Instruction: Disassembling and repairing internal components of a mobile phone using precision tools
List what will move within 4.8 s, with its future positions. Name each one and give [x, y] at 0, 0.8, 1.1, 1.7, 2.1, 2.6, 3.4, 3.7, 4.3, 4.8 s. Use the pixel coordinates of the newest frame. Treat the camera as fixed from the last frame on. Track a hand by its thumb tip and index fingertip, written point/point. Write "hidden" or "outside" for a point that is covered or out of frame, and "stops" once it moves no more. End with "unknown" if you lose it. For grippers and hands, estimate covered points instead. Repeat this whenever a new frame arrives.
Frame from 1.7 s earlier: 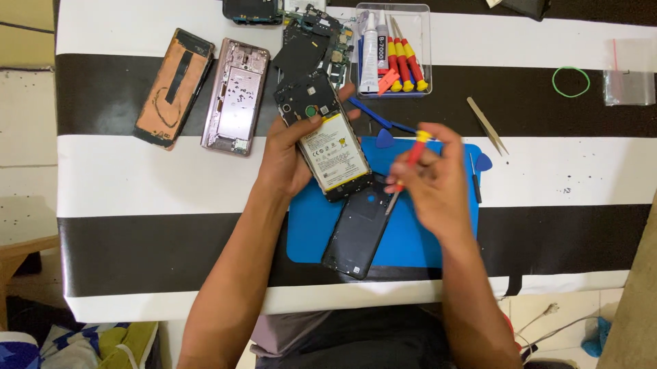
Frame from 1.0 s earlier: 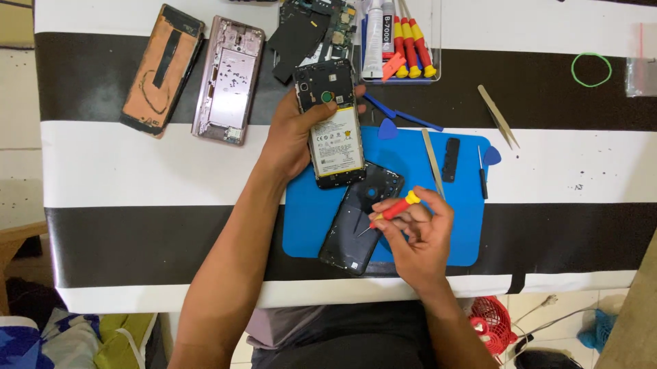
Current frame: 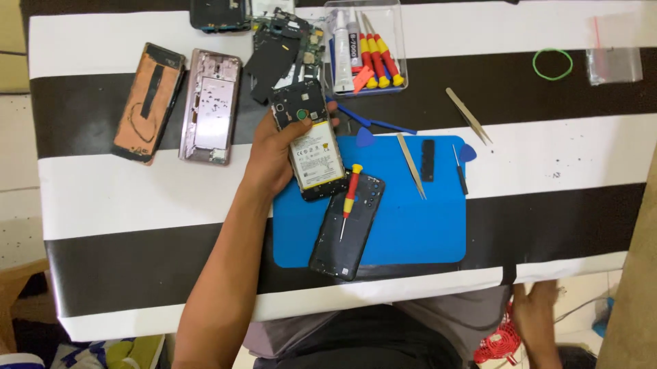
metal tweezers: [412, 166] [412, 166] [412, 166] [412, 166] [412, 166] [418, 161] [343, 212] stops
right hand: [519, 275]/[539, 254] [439, 310]/[444, 292] [411, 354]/[396, 330] [353, 190]/[374, 182] [423, 152]/[434, 145] [421, 187]/[423, 183] [334, 216]/[324, 224] stops

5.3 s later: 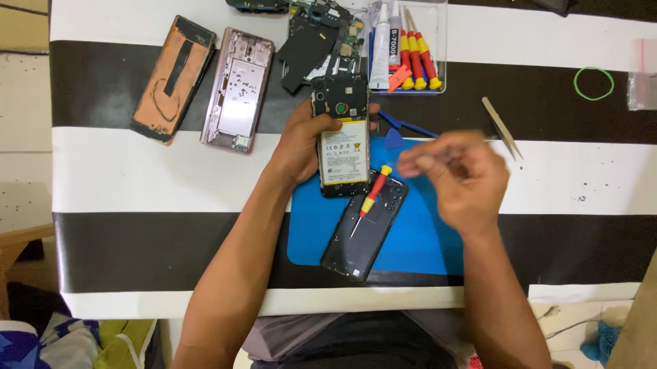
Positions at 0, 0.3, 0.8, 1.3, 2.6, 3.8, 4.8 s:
opened phone with exposed battery: [342, 135] [346, 138] [350, 141] [352, 143] stops
metal tweezers: [439, 158] [451, 96] [413, 97] [404, 109] [400, 104] [403, 108] [402, 109]
left hand: [351, 121]/[355, 97] [352, 134]/[353, 99] [346, 137]/[344, 98] [348, 140]/[333, 91] [347, 138]/[340, 96] [348, 122]/[352, 111] [352, 124]/[358, 112]
right hand: [420, 158]/[429, 154] [426, 104]/[438, 96] [396, 103]/[407, 98] [384, 114]/[397, 110] [384, 109]/[397, 104] [387, 112]/[399, 103] [384, 111]/[390, 111]

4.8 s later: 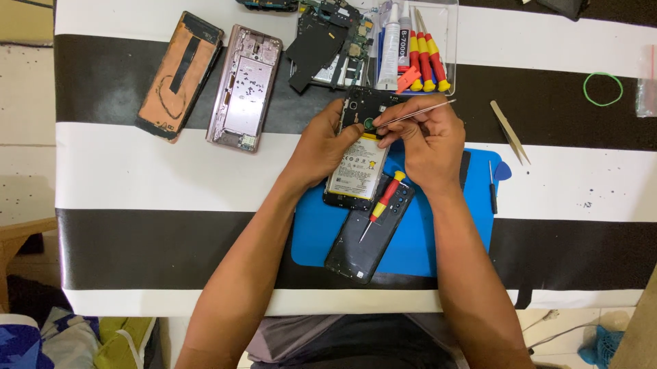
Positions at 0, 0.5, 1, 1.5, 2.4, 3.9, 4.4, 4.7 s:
metal tweezers: [414, 114] [416, 119] [422, 120] [421, 115] [431, 112] [484, 100] [484, 97] [491, 95]
right hand: [395, 114]/[401, 115] [389, 122]/[400, 115] [390, 124]/[401, 116] [394, 121]/[404, 114] [406, 117]/[416, 112] [452, 101]/[460, 97] [449, 101]/[458, 96] [458, 100]/[466, 95]

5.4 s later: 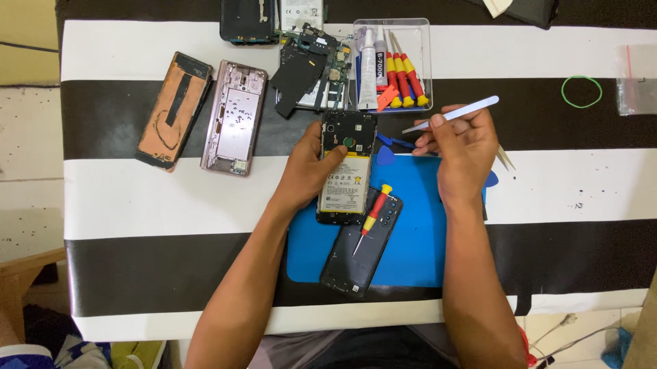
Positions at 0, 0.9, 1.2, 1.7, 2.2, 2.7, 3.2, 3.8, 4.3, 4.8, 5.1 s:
red and yellow screwdriver: [374, 215] [374, 215] [374, 215] [419, 152] [386, 123] [380, 126] [366, 133] stops
left hand: [340, 148]/[342, 136] [328, 134]/[338, 127] [324, 129]/[329, 119] [334, 148]/[338, 122] [340, 143]/[340, 125] [340, 142]/[339, 127] [337, 142]/[338, 127] stops
right hand: [437, 116]/[444, 110] [438, 132]/[456, 114] [373, 203]/[403, 178] [437, 141]/[443, 112] [409, 124]/[432, 96] [399, 127]/[421, 101] [365, 137]/[393, 115] [365, 138]/[395, 119] [359, 146]/[367, 126] [361, 153]/[381, 129] [357, 145]/[394, 124]

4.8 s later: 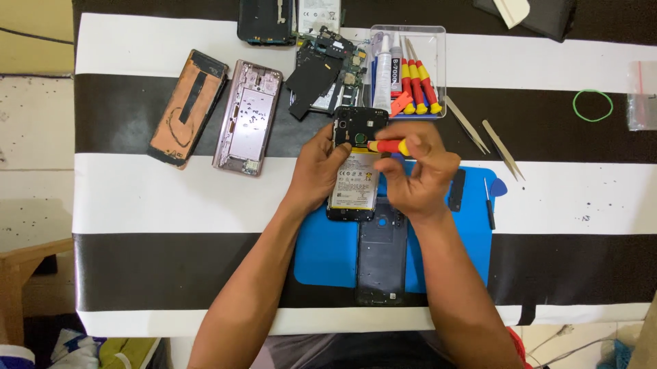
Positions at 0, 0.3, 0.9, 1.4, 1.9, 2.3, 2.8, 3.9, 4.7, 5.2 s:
red and yellow screwdriver: [387, 147] [389, 142] [380, 138] [378, 139] [378, 140] [375, 141] [373, 141] [495, 117] [431, 195] [431, 195]
left hand: [348, 146]/[355, 129] [347, 146]/[356, 130] [349, 147]/[357, 130] [348, 149]/[356, 134] [348, 149]/[356, 132] [348, 149]/[356, 132] [348, 148]/[356, 132] [345, 155]/[354, 140] [332, 147]/[347, 136] [333, 149]/[348, 128]
right hand: [377, 159]/[401, 136] [374, 151]/[415, 132] [365, 147]/[395, 121] [366, 148]/[394, 124] [367, 149]/[401, 116] [363, 150]/[392, 128] [360, 151]/[383, 120] [472, 119]/[553, 105] [581, 354]/[601, 351] [538, 320]/[540, 307]

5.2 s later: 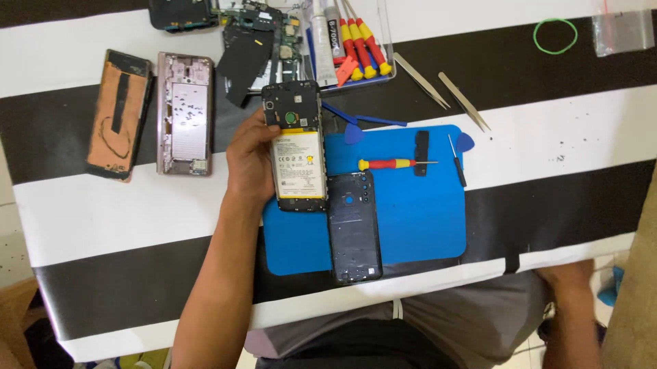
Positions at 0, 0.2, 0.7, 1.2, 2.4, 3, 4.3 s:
left hand: [275, 134]/[289, 108] [276, 133]/[290, 108] [276, 132]/[288, 118] [289, 137]/[295, 116] [290, 131]/[299, 100] [292, 131]/[302, 99] [283, 118]/[287, 96]
right hand: [529, 265]/[530, 251] [492, 272]/[493, 259] [445, 287]/[442, 273] [457, 158]/[458, 152] [388, 136]/[390, 131] [404, 127]/[416, 131] [402, 121]/[405, 120]

